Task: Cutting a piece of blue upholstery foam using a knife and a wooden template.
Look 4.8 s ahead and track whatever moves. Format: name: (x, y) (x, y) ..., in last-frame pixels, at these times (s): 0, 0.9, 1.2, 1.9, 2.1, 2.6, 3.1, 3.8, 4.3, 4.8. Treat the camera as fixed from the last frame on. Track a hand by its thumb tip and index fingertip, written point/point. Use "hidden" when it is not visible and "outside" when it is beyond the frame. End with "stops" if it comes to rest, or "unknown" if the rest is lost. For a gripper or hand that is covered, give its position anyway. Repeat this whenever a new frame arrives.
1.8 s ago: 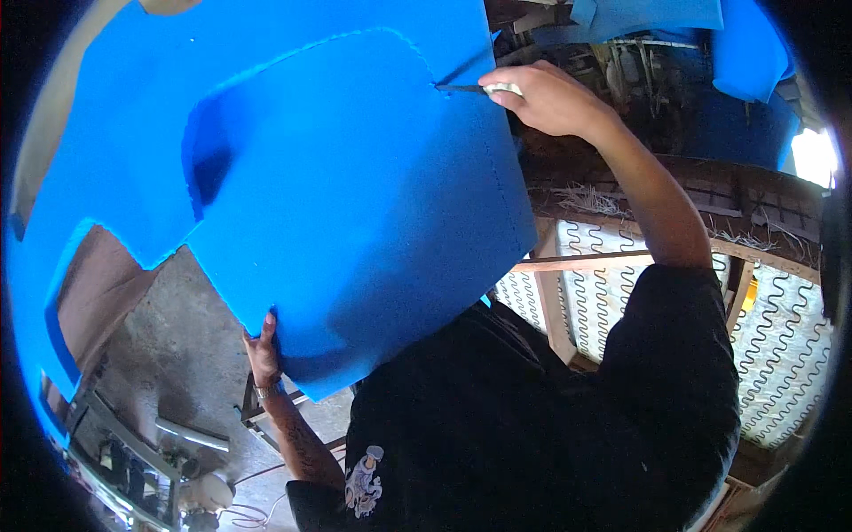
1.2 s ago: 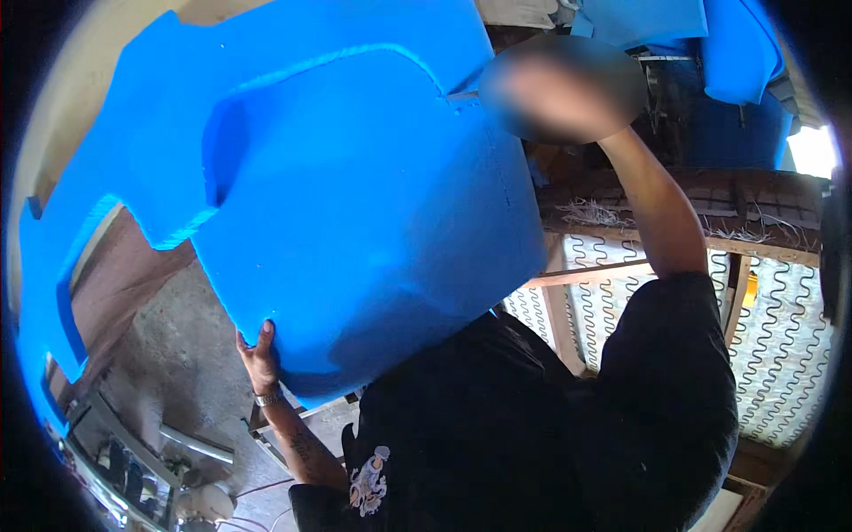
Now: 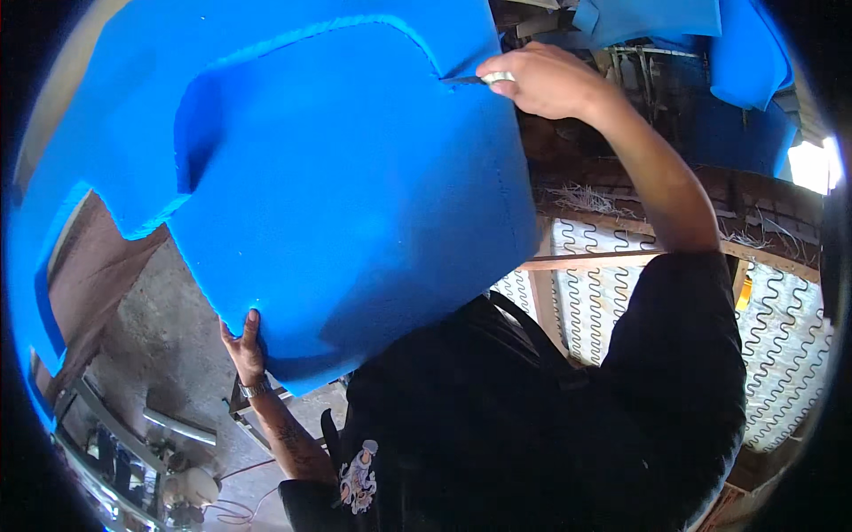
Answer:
large blue foam sheet: (333, 173) (304, 128) (311, 115) (335, 103) (352, 87) (367, 41) (366, 42) (363, 45) (366, 47) (372, 45)
long knife with white handle: (479, 80) (501, 26) (523, 8) (537, 23) outside outside outside outside outside outside
left hand: (249, 312)/(236, 296) (232, 313)/(207, 291) (235, 317)/(208, 294) (180, 225)/(161, 199) (190, 192)/(174, 179) outside outside outside stops
right hand: (496, 82)/(483, 68) (518, 27)/(507, 19) (539, 12)/(527, 7) (551, 26)/(540, 24) (552, 7)/(543, 7) outside outside outside outside outside

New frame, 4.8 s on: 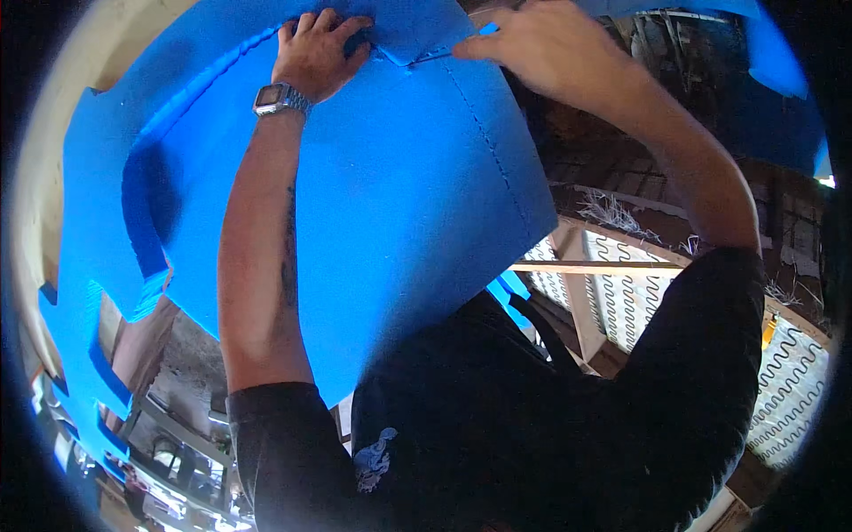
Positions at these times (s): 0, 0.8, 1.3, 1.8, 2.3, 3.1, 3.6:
large blue foam sheet: (326, 173) (330, 165) (327, 166) (330, 167) (330, 163) (334, 155) (330, 153)
long knife with white handle: (445, 56) (436, 56) (436, 52) (450, 47) (458, 45) (495, 29) outside
left hand: (365, 43)/(370, 16) (373, 40)/(379, 14) (371, 42)/(377, 15) (374, 43)/(380, 16) (373, 40)/(380, 11) (385, 30)/(392, 1) (386, 20)/outside
right hand: (494, 56)/(481, 48) (468, 54)/(465, 48) (475, 36)/(473, 30) (479, 36)/(488, 35) (486, 41)/(480, 36) (525, 33)/(508, 21) (666, 11)/outside

